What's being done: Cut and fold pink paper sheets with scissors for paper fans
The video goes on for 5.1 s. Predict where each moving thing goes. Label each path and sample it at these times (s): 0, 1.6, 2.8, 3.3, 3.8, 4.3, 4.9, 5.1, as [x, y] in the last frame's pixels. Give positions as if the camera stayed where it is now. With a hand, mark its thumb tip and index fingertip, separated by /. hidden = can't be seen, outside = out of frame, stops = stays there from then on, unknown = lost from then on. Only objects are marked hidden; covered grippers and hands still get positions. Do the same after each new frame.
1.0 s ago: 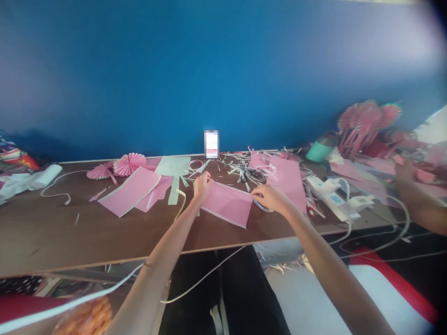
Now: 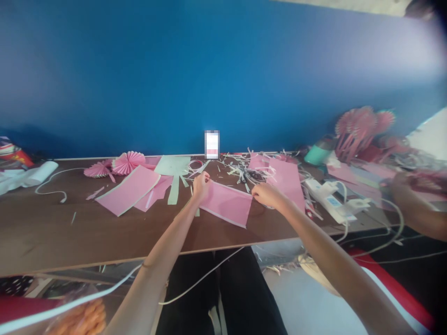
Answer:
pink paper sheet with pale edge strips: [226, 203] [230, 203] [219, 219] stops
left hand: [209, 181]/[210, 178] [215, 191]/[215, 186] [238, 195]/[239, 194] [236, 191]/[236, 194] [235, 192]/[234, 196] [234, 190]/[234, 196] [234, 197]/[233, 200] [233, 193]/[234, 196]

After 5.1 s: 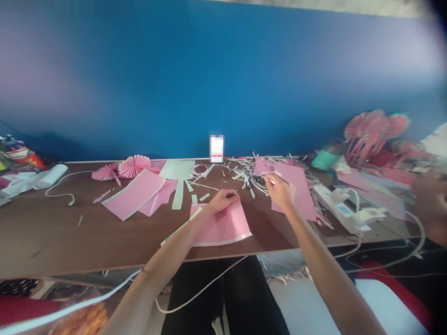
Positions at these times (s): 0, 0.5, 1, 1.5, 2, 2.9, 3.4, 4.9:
pink paper sheet with pale edge strips: [221, 223] [219, 221] [218, 219] [219, 215] [229, 199] [234, 195] [232, 205] [237, 212]
left hand: [238, 198]/[239, 202] [236, 196]/[234, 200] [231, 191]/[231, 196] [228, 196]/[233, 186] [221, 183]/[223, 175] [215, 178]/[216, 177] [221, 184]/[222, 183] [230, 191]/[232, 193]
right hand: [267, 180]/[264, 179] [252, 187]/[251, 175] [254, 192]/[249, 182] [245, 181]/[242, 180] [242, 184]/[240, 184] [251, 179]/[250, 181] [240, 189]/[239, 189] [238, 192]/[238, 186]

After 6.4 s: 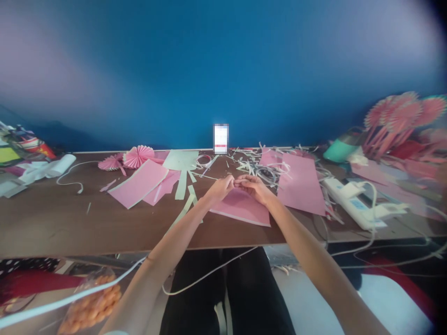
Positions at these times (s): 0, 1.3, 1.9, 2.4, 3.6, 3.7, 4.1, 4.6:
left hand: [232, 182]/[232, 186] [230, 173]/[232, 176] [243, 186]/[245, 184] [235, 178]/[238, 182] [233, 176]/[232, 182] [233, 176]/[232, 182] [234, 174]/[235, 181] [238, 177]/[239, 181]
right hand: [242, 183]/[239, 179] [249, 177]/[248, 168] [248, 185]/[247, 172] [242, 179]/[243, 173] [242, 180]/[239, 170] [242, 180]/[239, 170] [245, 176]/[242, 168] [243, 182]/[244, 171]

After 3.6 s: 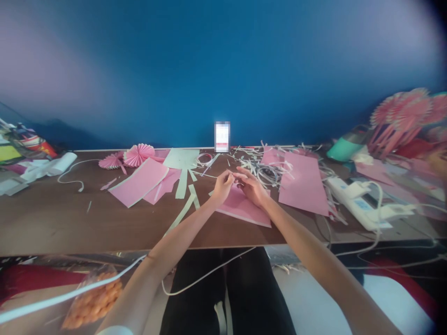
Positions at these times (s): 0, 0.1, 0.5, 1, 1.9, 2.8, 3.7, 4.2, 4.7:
left hand: [234, 175]/[234, 181] [234, 175]/[234, 181] [236, 173]/[236, 180] [240, 176]/[240, 181] [243, 183]/[241, 183] [234, 176]/[237, 177] [222, 174]/[222, 175] [220, 177]/[218, 175] [208, 171]/[210, 169]
right hand: [243, 179]/[240, 169] [243, 179]/[240, 169] [247, 175]/[243, 167] [245, 181]/[246, 170] [247, 184]/[245, 172] [247, 174]/[242, 171] [237, 186]/[237, 182] [240, 183]/[242, 182] [239, 184]/[244, 183]

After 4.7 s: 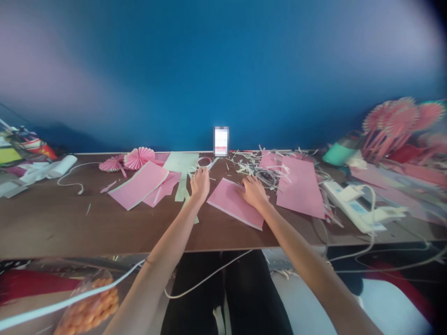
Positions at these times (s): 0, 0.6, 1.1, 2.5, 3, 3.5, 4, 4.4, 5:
pink paper sheet with pale edge strips: [237, 203] [236, 202] [242, 208] [245, 215] [245, 215] [245, 215] [245, 215] [245, 215] [241, 213]
left hand: [207, 174]/[209, 172] [221, 175]/[223, 172] [228, 181]/[229, 184] [231, 187]/[232, 189] [231, 188]/[233, 189] [231, 187]/[232, 189] [231, 187]/[233, 189] [232, 187]/[232, 190] [228, 183]/[229, 186]
right hand: [238, 187]/[242, 186] [242, 183]/[239, 181] [239, 183]/[234, 182] [236, 185]/[234, 175] [236, 185]/[234, 177] [237, 187]/[235, 178] [237, 186]/[234, 178] [237, 186]/[236, 177] [241, 184]/[240, 175]

